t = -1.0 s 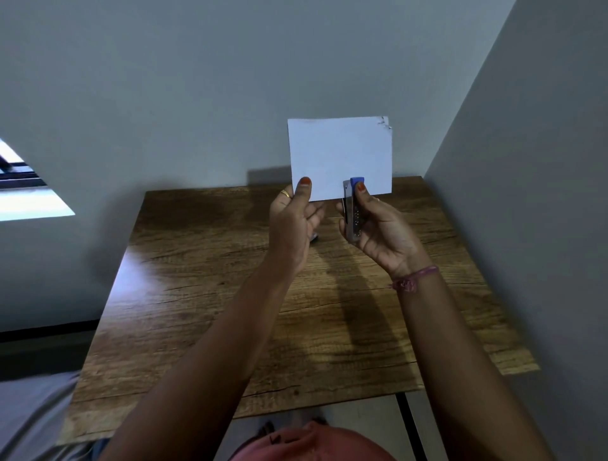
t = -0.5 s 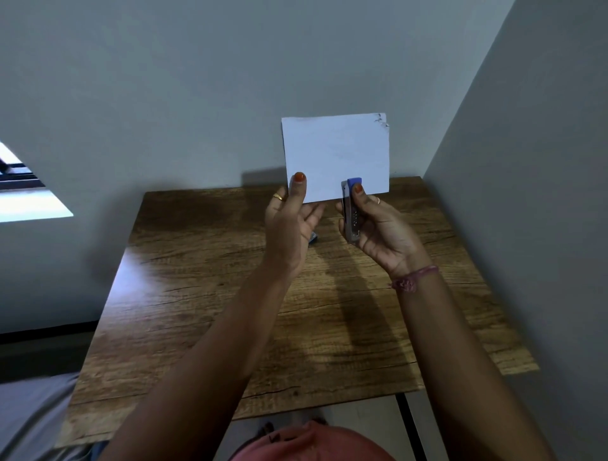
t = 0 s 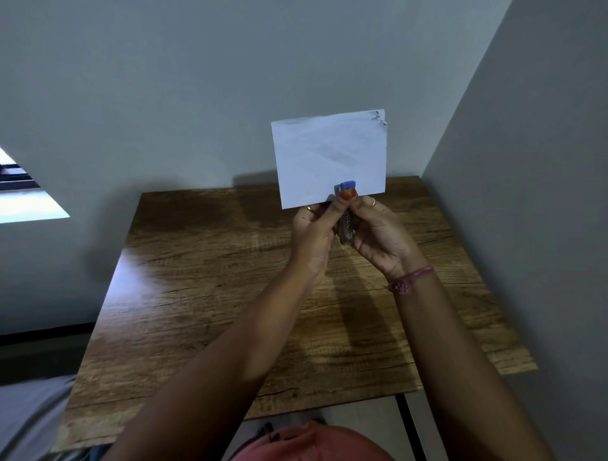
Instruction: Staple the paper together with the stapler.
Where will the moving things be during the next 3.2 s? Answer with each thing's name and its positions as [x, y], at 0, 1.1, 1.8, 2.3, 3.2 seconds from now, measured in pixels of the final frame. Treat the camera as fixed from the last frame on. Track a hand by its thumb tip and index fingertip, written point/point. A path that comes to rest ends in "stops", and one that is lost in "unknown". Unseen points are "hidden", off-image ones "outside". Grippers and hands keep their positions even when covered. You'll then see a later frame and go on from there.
white paper sheets: [331, 157] [340, 161] [311, 179] [256, 219] [245, 246]
blue and silver stapler: [346, 212] [355, 211] [350, 227] [354, 239] [348, 239]
left hand: [345, 200]/[344, 190] [292, 177]/[297, 176] [276, 211]/[272, 206] [250, 253]/[244, 246] [248, 270]/[245, 274]
right hand: [347, 196]/[339, 200] [354, 192]/[352, 198] [348, 234]/[344, 212] [351, 245]/[362, 240] [338, 247]/[361, 235]

